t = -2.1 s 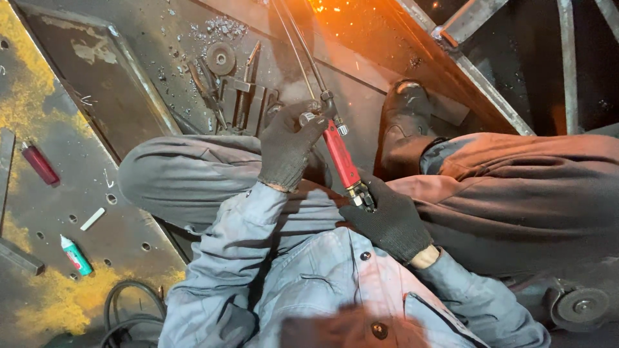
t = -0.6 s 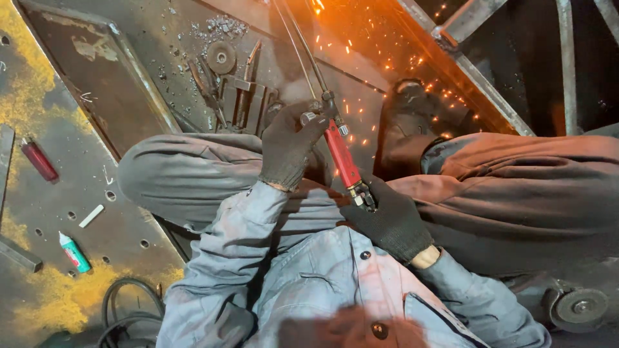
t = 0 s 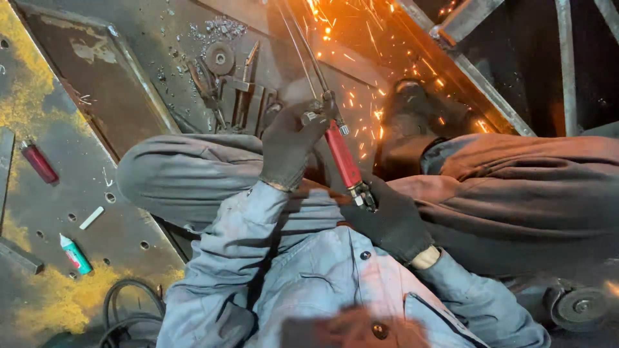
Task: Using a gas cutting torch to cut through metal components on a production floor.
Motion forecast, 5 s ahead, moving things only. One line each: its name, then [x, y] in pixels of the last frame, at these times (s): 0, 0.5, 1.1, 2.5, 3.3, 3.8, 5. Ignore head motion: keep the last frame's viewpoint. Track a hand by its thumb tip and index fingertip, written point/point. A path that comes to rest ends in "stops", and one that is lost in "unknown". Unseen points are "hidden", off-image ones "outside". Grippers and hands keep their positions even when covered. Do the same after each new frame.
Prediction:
red-handled gas cutting torch: [332, 134] [332, 136] [331, 134] [329, 134] [326, 130] [316, 150] [324, 134]
left hand: [328, 117]/[319, 107] [327, 119]/[310, 109] [322, 120]/[310, 110] [318, 120]/[304, 107] [318, 131]/[312, 103] [328, 136]/[324, 99] [309, 132]/[310, 113]
right hand: [334, 209]/[354, 174] [339, 212]/[358, 175] [336, 211]/[355, 170] [334, 214]/[354, 170] [396, 212]/[368, 177] [432, 177]/[421, 178] [353, 222]/[349, 185]

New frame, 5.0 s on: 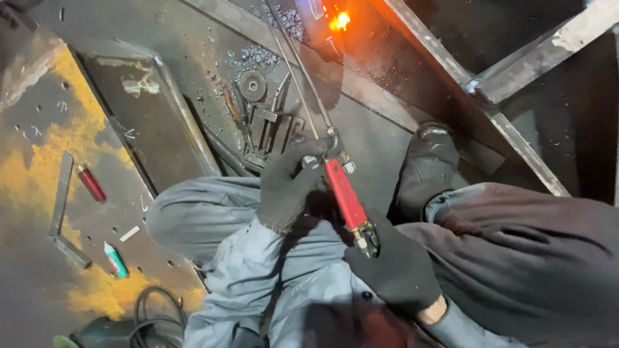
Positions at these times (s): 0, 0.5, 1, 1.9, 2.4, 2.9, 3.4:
red-handled gas cutting torch: [335, 170] [340, 166] [339, 165] [336, 161] [333, 159] stops
left hand: [319, 168]/[323, 149] [326, 165]/[329, 143] [325, 161]/[329, 141] [316, 158]/[319, 130] [316, 155]/[319, 129] [314, 153]/[320, 125] [314, 151]/[316, 123]
right hand: [353, 258]/[355, 219] [352, 255]/[364, 214] [349, 255]/[365, 208] [344, 251]/[357, 211] [339, 249]/[356, 211] [339, 250]/[357, 205] [336, 246]/[362, 201]

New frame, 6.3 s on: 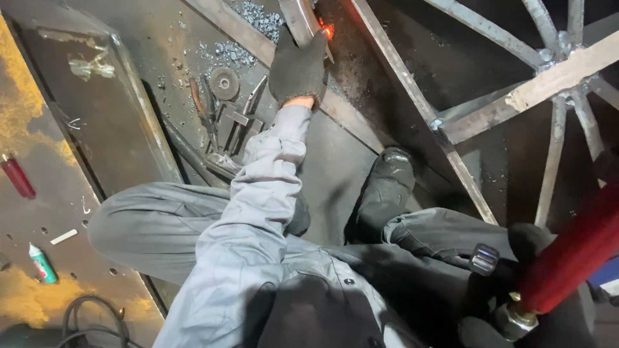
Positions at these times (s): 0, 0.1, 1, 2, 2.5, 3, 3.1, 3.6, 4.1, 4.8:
red-handled gas cutting torch: hidden hidden hidden [433, 159] [435, 155] [438, 167] [439, 172] [433, 176] [421, 162] [337, 206]
steel channel workpiece: [303, 21] [304, 23] [322, 27] [318, 21] [326, 19] [306, 5] [307, 6] [315, 10] [316, 31] [329, 23]
left hand: [323, 34]/[293, 31] [323, 33]/[283, 23] [307, 27]/[299, 7] [296, 31]/[294, 17] outside/[302, 1] outside [318, 6]/outside outside [277, 20]/[286, 8] [333, 201]/[327, 151]

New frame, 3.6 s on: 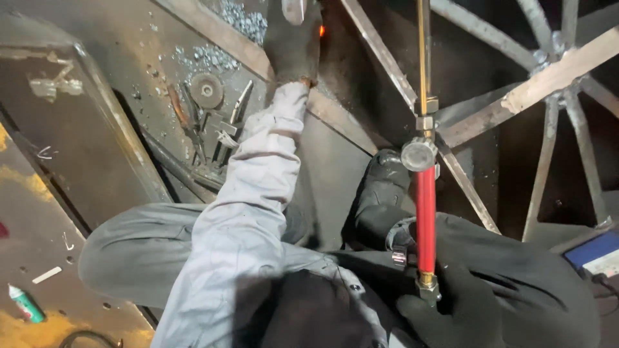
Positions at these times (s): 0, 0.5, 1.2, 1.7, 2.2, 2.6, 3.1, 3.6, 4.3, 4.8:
red-handled gas cutting torch: [426, 179] [419, 169] [341, 218] [342, 205] stops
steel channel workpiece: [297, 13] [301, 37] [314, 27] stops
left hand: outside [263, 26]/[269, 11] [339, 216]/[328, 165] [339, 201]/[330, 163] [336, 195]/[328, 155] [339, 196]/[327, 154] [339, 197]/[330, 154] [337, 199]/[329, 157] [336, 199]/[329, 157] [331, 197]/[328, 158]
right hand: [412, 309]/[417, 258] [407, 299]/[418, 244] [348, 313]/[352, 262] [338, 305]/[349, 254] [336, 299]/[350, 248] [332, 301]/[347, 249] [331, 302]/[342, 252] [331, 302]/[342, 278] [331, 301]/[338, 265] [330, 306]/[338, 262]

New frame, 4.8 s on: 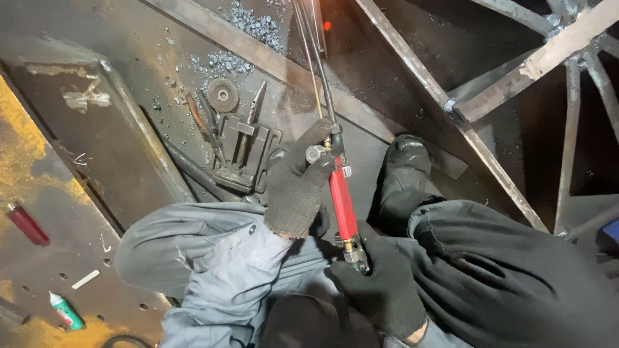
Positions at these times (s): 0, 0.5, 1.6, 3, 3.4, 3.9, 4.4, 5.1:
right hand: [334, 275]/[342, 236] [335, 274]/[341, 235] [334, 269]/[348, 223] [336, 267]/[344, 224] [335, 268]/[347, 223] stops

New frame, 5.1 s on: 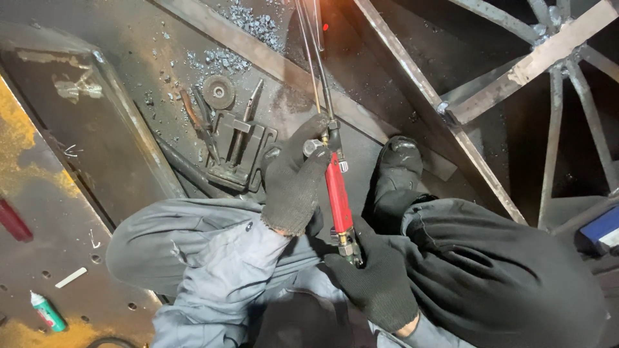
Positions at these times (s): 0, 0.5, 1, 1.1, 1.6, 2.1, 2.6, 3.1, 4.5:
left hand: [325, 156]/[320, 121] [327, 156]/[319, 120] [325, 158]/[326, 130] [325, 157]/[326, 130] [326, 158]/[326, 130] [325, 156]/[321, 120] [326, 155]/[326, 124] [327, 154]/[331, 130] [327, 151]/[324, 131]

